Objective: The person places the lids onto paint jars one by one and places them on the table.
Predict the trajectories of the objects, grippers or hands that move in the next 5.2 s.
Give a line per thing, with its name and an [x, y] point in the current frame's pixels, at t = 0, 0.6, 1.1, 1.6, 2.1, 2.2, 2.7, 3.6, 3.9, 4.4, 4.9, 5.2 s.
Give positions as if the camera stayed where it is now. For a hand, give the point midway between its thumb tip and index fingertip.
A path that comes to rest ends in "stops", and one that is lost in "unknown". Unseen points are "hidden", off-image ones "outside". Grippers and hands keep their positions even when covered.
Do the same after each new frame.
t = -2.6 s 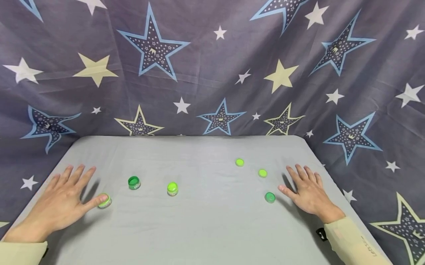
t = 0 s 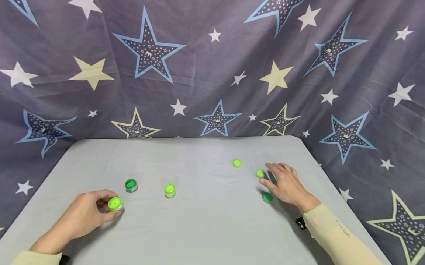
lime green paint jar: [116, 205] [138, 207] [148, 209] [155, 210] [159, 209] [161, 209] [166, 210] [176, 209] [178, 209] [182, 208] [189, 208] [191, 209]
lime green lid: [260, 174] [260, 174] [260, 174] [260, 173] [260, 174] [259, 174] [257, 176] [251, 178] [249, 179] [245, 182] [240, 185] [238, 186]
left hand: [118, 206] [138, 209] [148, 213] [155, 213] [159, 212] [161, 211] [166, 213] [175, 212] [178, 212] [182, 211] [188, 212] [190, 211]
right hand: [257, 171] [253, 170] [252, 172] [252, 173] [252, 174] [253, 174] [251, 174] [244, 178] [242, 180] [237, 182] [233, 186] [231, 187]

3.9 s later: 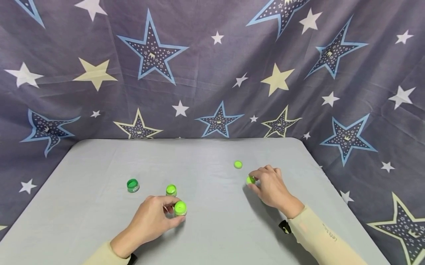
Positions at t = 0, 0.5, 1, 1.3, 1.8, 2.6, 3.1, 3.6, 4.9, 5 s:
lime green paint jar: [180, 209] [184, 208] [190, 208] [193, 209] [197, 209] [204, 209] [206, 209] stops
lime green lid: [250, 180] [246, 182] [242, 185] [240, 187] [234, 191] [227, 195] [222, 197] [216, 202] [209, 206] [208, 206]
left hand: [179, 212] [183, 212] [189, 212] [191, 212] [196, 212] [202, 212] stops
right hand: [243, 180] [238, 183] [234, 186] [232, 188] [227, 191] [218, 196] [213, 198] [208, 203] [201, 209] [201, 209]

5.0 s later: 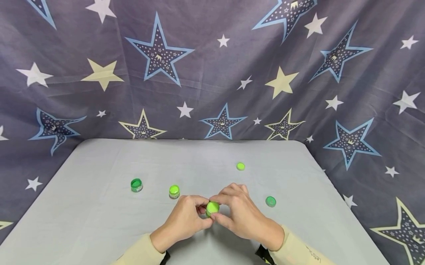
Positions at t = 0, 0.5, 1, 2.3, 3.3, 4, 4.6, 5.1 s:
right hand: [204, 209] [205, 207] [205, 207] [206, 205] [203, 200] [203, 203] stops

